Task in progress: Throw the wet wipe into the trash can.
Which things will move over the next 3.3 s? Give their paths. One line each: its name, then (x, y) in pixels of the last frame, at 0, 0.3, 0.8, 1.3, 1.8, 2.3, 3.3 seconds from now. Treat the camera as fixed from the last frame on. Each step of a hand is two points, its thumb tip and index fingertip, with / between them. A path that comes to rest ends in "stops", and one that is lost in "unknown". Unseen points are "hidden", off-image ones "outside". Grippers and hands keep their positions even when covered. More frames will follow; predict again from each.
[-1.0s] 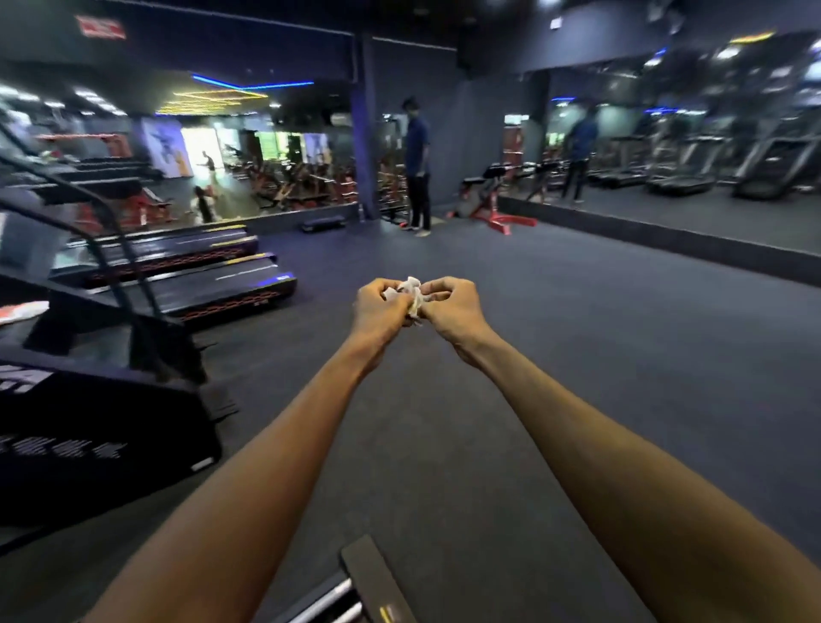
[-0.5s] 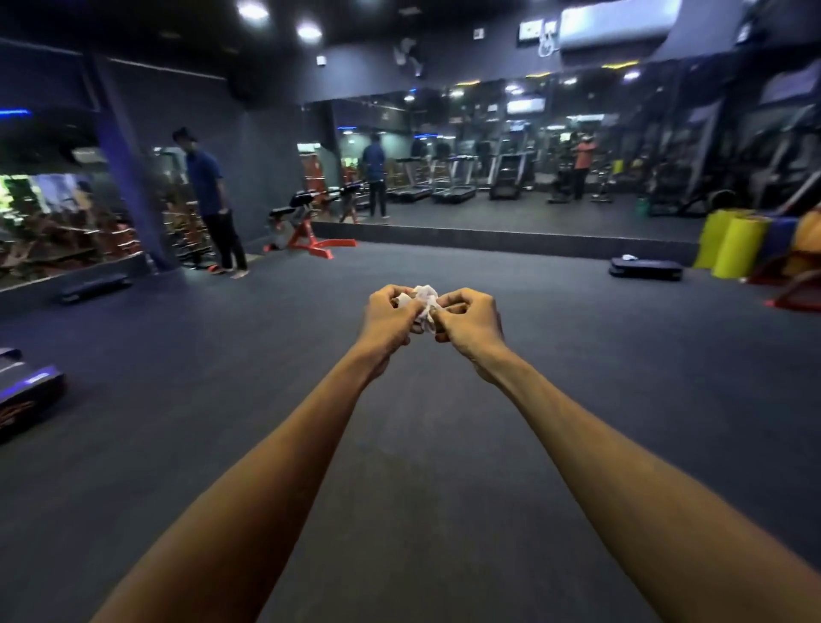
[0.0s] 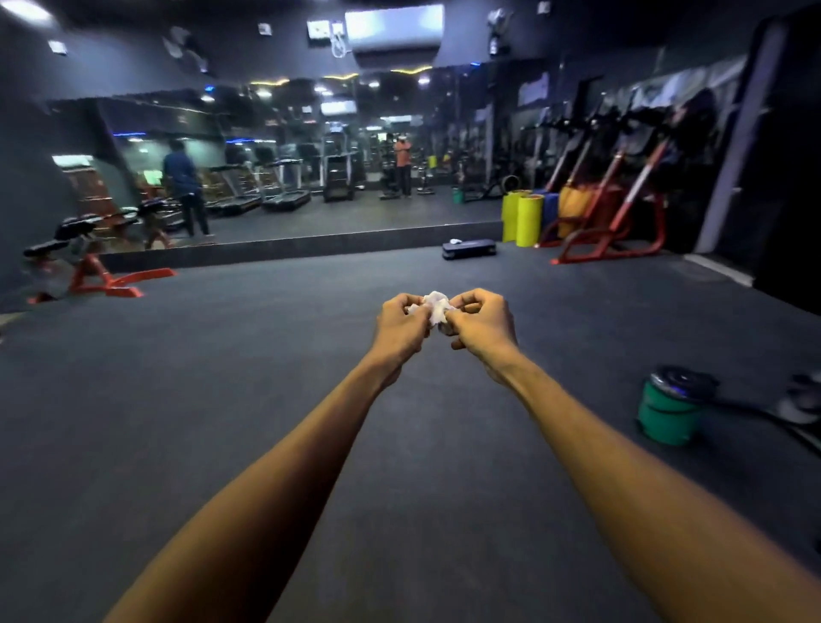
crumpled white wet wipe: (436, 307) (544, 283) (629, 268) (664, 261) (694, 255) (708, 258) (717, 281)
left hand: (425, 308)/(429, 311) (538, 285)/(539, 286) (623, 269)/(624, 269) (661, 258)/(661, 258) (689, 255)/(688, 257) (707, 257)/(706, 260) (712, 283)/(711, 285)
right hand: (445, 314)/(449, 312) (560, 287)/(563, 284) (631, 273)/(638, 268) (665, 263)/(671, 260) (692, 258)/(698, 252) (706, 259)/(711, 254) (715, 281)/(720, 275)

